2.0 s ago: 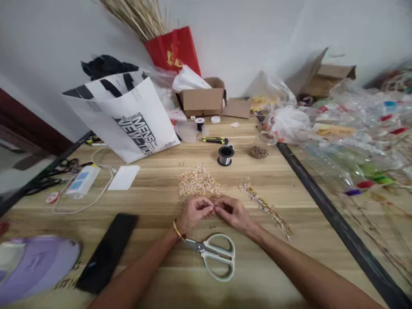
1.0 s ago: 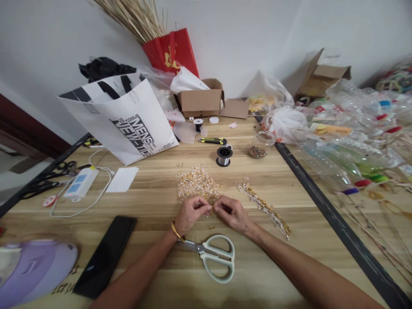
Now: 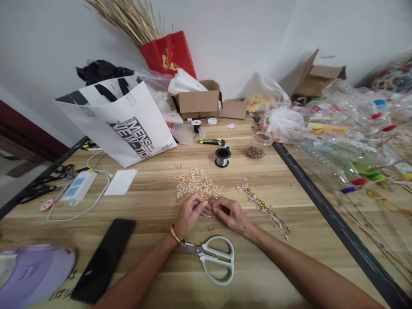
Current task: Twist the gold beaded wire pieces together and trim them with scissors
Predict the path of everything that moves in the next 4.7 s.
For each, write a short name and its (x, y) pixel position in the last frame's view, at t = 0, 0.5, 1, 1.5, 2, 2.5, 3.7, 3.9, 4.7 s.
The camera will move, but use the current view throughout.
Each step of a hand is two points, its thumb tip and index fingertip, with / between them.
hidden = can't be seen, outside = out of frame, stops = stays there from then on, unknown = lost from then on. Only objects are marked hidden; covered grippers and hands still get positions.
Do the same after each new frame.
left hand: (209, 202)/(205, 206) (208, 202)/(203, 206) (209, 202)/(207, 207) (211, 204)/(207, 208) (211, 209)/(206, 194) (211, 209)/(205, 207) (210, 214)/(210, 215) (211, 213)/(210, 214) (213, 209)/(212, 214)
right hand: (214, 209)/(215, 214) (216, 210)/(216, 214) (215, 209)/(215, 213) (215, 209)/(216, 214) (214, 216)/(209, 216) (213, 218)/(208, 219) (213, 214)/(210, 217) (213, 215)/(209, 216) (213, 212)/(213, 214)

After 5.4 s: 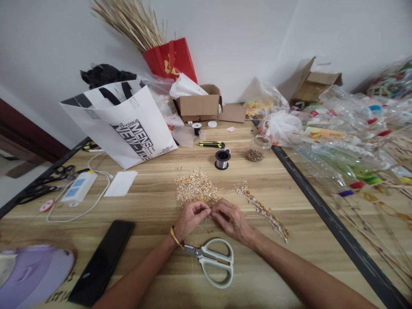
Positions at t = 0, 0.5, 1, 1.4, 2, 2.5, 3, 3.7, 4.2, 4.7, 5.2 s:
left hand: (213, 210)/(210, 215) (213, 214)/(212, 213) (211, 213)/(210, 215) (209, 214)/(213, 219) (213, 221)/(217, 225) (212, 220)/(215, 225) (210, 213)/(212, 217) (210, 215)/(211, 215) (208, 213)/(210, 214) (214, 217)/(212, 218) (213, 214)/(210, 218)

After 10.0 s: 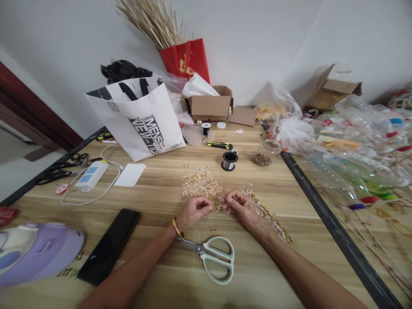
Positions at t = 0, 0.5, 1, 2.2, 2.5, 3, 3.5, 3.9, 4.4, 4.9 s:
white-handled scissors: (210, 254) (210, 254) (210, 254) (223, 260) (233, 246) (232, 232) (229, 232) (226, 228) (223, 225) (223, 225)
small gold beaded wire piece: (218, 206) (211, 203) (208, 203) stops
left hand: (214, 208)/(213, 210) (210, 202)/(210, 199) (208, 201)/(206, 200) (206, 199)/(203, 200) (208, 201)/(205, 201) (208, 200)/(205, 201) (208, 201)/(205, 202) (209, 204)/(207, 204) (213, 211)/(211, 209) (212, 210)/(211, 209)
right hand: (228, 199)/(227, 202) (226, 203)/(225, 194) (234, 195)/(233, 187) (234, 272)/(221, 262) (240, 262)/(226, 245) (230, 246)/(226, 217) (226, 248)/(222, 214) (223, 242)/(217, 213) (220, 238)/(216, 214) (222, 238)/(215, 213)

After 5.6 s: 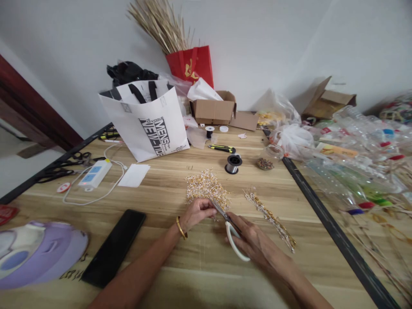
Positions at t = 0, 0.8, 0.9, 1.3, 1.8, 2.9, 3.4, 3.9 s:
white-handled scissors: (231, 228) (236, 262) (230, 264) (224, 265) (225, 262) stops
left hand: (220, 213)/(217, 214) (210, 199)/(210, 196) (210, 199)/(210, 198) (212, 202)/(213, 200) (217, 209)/(215, 198) (214, 203)/(212, 199) (211, 199)/(209, 197) (210, 200)/(207, 196)
right hand: (231, 236)/(222, 218) (240, 270)/(228, 258) (233, 272)/(225, 262) (231, 276)/(217, 254) (214, 215)/(210, 203) (227, 201)/(227, 204) stops

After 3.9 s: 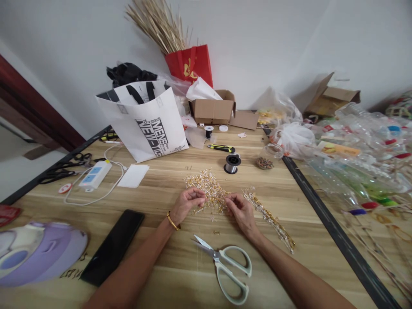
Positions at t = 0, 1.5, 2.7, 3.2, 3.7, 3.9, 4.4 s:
left hand: (207, 200)/(204, 196) (189, 223)/(193, 217) (200, 224)/(204, 224) (213, 230)/(218, 216) (215, 230)/(217, 218) (214, 229)/(216, 221) (211, 223)/(212, 227)
right hand: (226, 199)/(226, 203) (217, 227)/(216, 232) (217, 227)/(216, 232) (217, 226)/(215, 227) (217, 225)/(214, 224) (218, 224)/(216, 225) (218, 223)/(213, 221)

